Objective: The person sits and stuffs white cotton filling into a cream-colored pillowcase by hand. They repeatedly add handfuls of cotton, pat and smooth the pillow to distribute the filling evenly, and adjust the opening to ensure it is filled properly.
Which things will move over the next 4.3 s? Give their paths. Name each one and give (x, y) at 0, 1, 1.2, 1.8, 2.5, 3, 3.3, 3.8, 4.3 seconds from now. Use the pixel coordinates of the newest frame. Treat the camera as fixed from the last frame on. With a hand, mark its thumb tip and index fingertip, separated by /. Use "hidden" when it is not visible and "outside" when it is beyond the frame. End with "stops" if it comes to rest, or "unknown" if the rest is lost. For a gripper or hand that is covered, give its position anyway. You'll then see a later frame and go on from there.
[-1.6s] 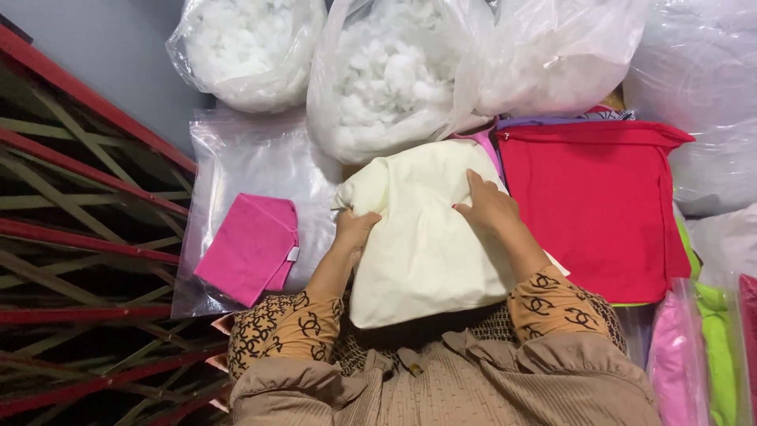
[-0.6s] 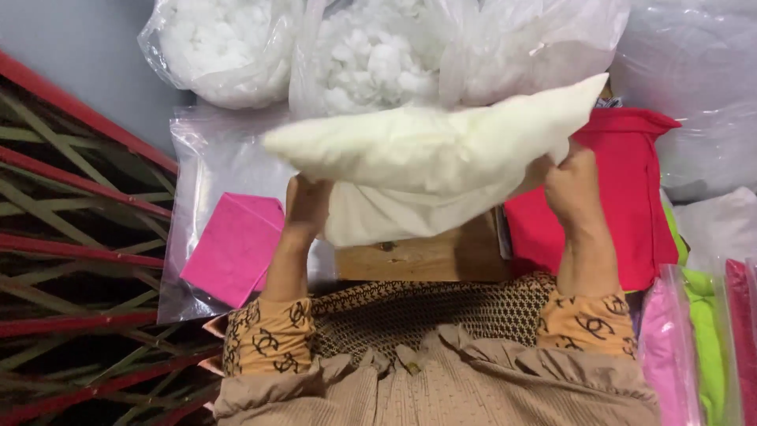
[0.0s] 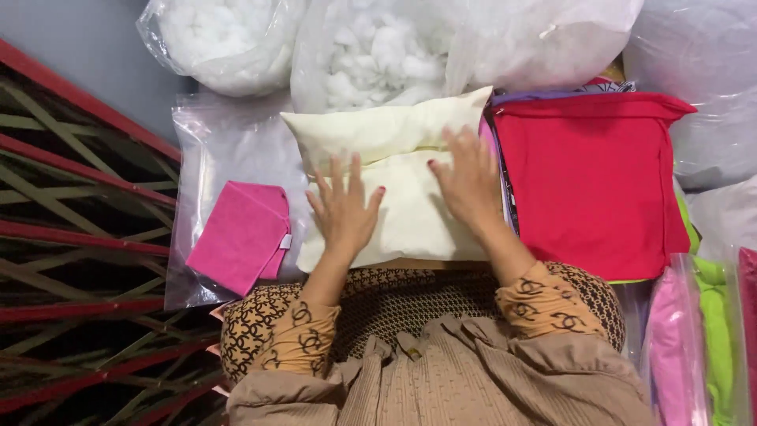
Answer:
cream-colored stuffed pillow: (397, 180) (395, 184) (397, 181) (413, 171) (421, 182) (404, 188) stops
left hand: (382, 191)/(355, 155) (389, 211)/(371, 186) (389, 203)/(370, 182) (390, 265)/(368, 209) (407, 241)/(392, 232) (393, 244)/(391, 233) (397, 249)/(390, 235) (398, 245)/(388, 240) (392, 244)/(388, 243)
right hand: (434, 162)/(445, 132) (400, 207)/(408, 180) (395, 227)/(402, 192) (469, 193)/(456, 178) (409, 240)/(409, 238) (401, 254)/(398, 249) (402, 254)/(398, 251) (398, 252)/(403, 250) (397, 247)/(397, 245)

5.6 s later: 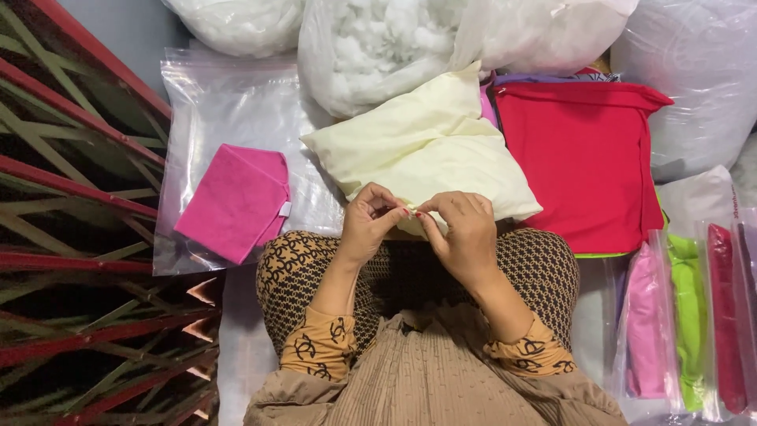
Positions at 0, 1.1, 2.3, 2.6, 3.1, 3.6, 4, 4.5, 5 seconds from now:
cream-colored stuffed pillow: (421, 150) (420, 150) (419, 177) (413, 170) (431, 143) (459, 237) (426, 148) (413, 166) (411, 159)
left hand: (409, 209)/(396, 199) (411, 216)/(412, 208) (415, 194)/(393, 173) (446, 217)/(414, 180) (426, 92)/(447, 79) (316, 166)/(326, 103) (385, 90)/(368, 26) (402, 182)/(385, 156) (418, 193)/(404, 167)
right hand: (420, 212)/(423, 212) (418, 219)/(423, 209) (452, 184)/(471, 151) (468, 230)/(445, 200) (561, 143)/(550, 97) (599, 175)/(626, 172) (481, 69)/(510, 32) (410, 167)/(424, 140) (421, 196)/(430, 176)

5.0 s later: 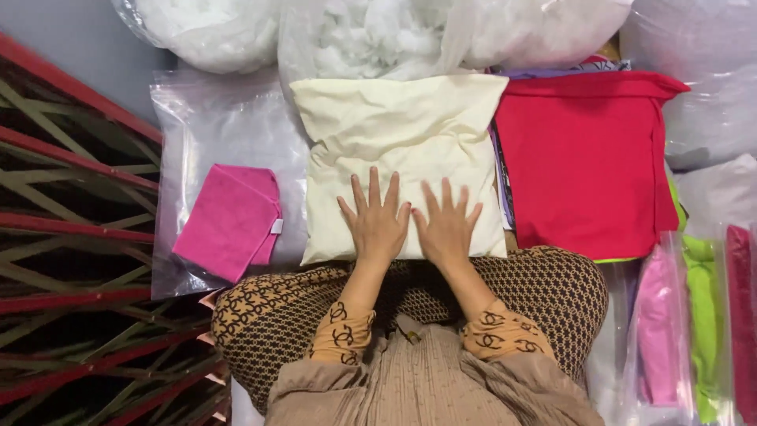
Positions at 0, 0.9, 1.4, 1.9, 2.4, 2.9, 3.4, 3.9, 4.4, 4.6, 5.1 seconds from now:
cream-colored stuffed pillow: (402, 168) (393, 161) (396, 165) (382, 166) (378, 185) (382, 165) (389, 166) (389, 166) (389, 169) (392, 168) (399, 157)
left hand: (410, 204)/(395, 176) (403, 206)/(385, 184) (446, 242)/(436, 221) (404, 163)/(410, 158) (393, 169)/(402, 167) (393, 163)/(402, 142) (430, 163)/(413, 140) (433, 169)/(419, 165) (439, 176)/(424, 165) (429, 165)/(421, 175) (372, 166)/(377, 167)
right hand: (414, 207)/(425, 184) (415, 211)/(421, 186) (454, 221)/(450, 216) (470, 208)/(515, 128) (439, 173)/(437, 147) (427, 178)/(427, 146) (433, 161)/(434, 148) (439, 154)/(444, 156) (465, 134)/(453, 153) (431, 165)/(439, 157) (406, 193)/(418, 137)

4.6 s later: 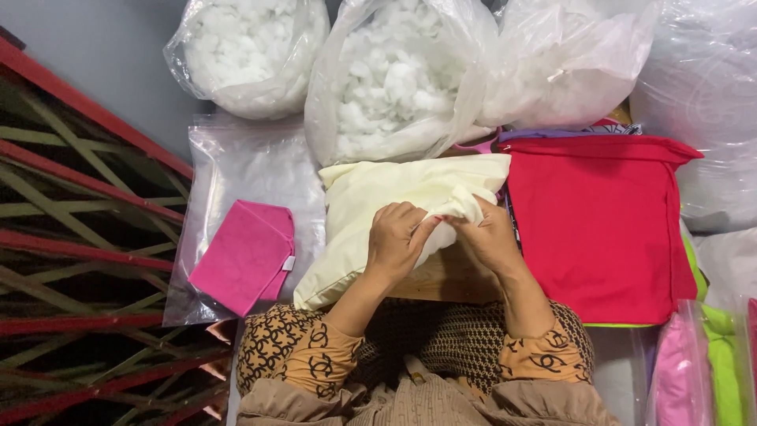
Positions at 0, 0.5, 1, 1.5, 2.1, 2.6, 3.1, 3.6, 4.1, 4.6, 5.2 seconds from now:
cream-colored stuffed pillow: (400, 219) (408, 208) (441, 201) (454, 218) (406, 258) (405, 252) (408, 264) (397, 273) (398, 276) (397, 278) (423, 288)
left hand: (436, 218)/(428, 227) (381, 215)/(387, 216) (400, 219)/(379, 167) (435, 206)/(426, 199) (401, 237)/(380, 208) (403, 251)/(385, 223) (396, 227)/(387, 236) (406, 235)/(397, 211) (369, 234)/(346, 215) (389, 232)/(372, 212) (419, 235)/(380, 180)
right hand: (438, 218)/(446, 211) (412, 244)/(425, 193) (483, 192)/(479, 195) (437, 212)/(451, 212) (435, 221)/(447, 196) (413, 241)/(425, 212) (432, 223)/(428, 225) (413, 228)/(417, 204) (400, 217)/(406, 195) (405, 228)/(409, 205) (422, 332)/(401, 281)

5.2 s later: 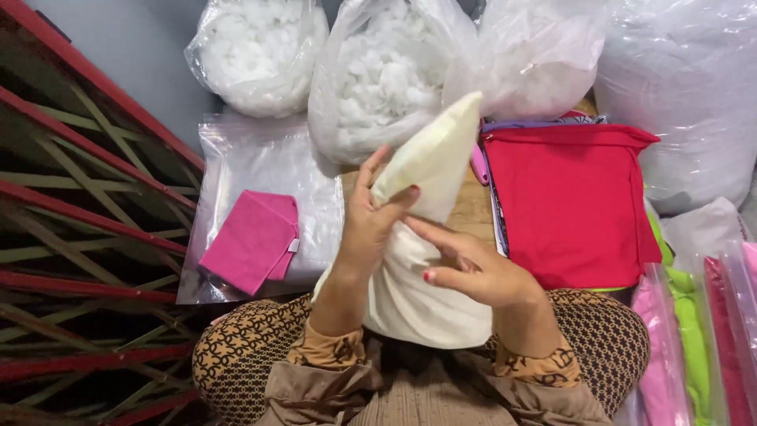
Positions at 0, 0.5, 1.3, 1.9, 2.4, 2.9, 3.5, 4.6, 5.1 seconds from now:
cream-colored stuffed pillow: (420, 237) (419, 229) (414, 236) (414, 231) (415, 229) (412, 232) (416, 233) (408, 214) (414, 217)
left hand: (415, 191)/(379, 152) (342, 179)/(315, 163) (407, 196)/(387, 180) (409, 194)/(390, 177) (412, 235)/(393, 211) (412, 257)/(394, 234) (352, 222)/(317, 213) (380, 199)/(350, 176) (406, 235)/(391, 217)
right hand: (420, 271)/(401, 230) (477, 191)/(518, 153) (425, 186)/(433, 168) (423, 185)/(431, 169) (424, 225)/(425, 205) (428, 240)/(434, 221) (380, 202)/(370, 164) (418, 182)/(431, 157) (424, 225)/(434, 205)

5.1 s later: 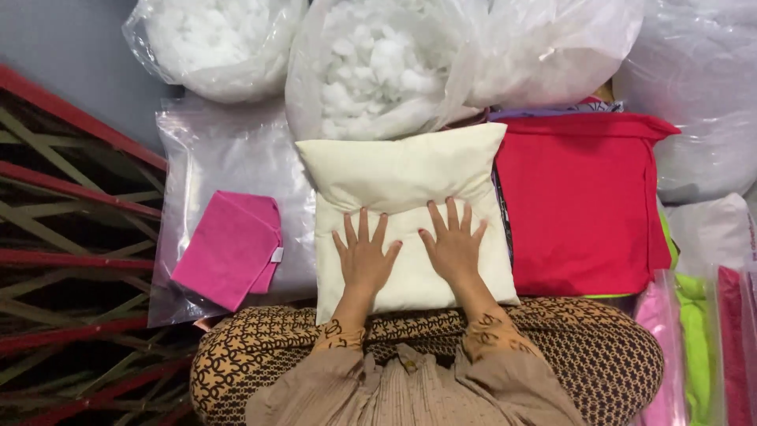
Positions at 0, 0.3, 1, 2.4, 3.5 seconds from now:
cream-colored stuffed pillow: (408, 225) (408, 234) (455, 232) (424, 239) (606, 216)
left hand: (399, 247)/(382, 224) (409, 268)/(388, 243) (361, 223)/(365, 219) (410, 224)/(395, 201) (560, 189)/(551, 155)
right hand: (419, 234)/(429, 209) (421, 297)/(424, 247) (590, 224)/(586, 192) (418, 220)/(427, 193) (651, 190)/(667, 172)

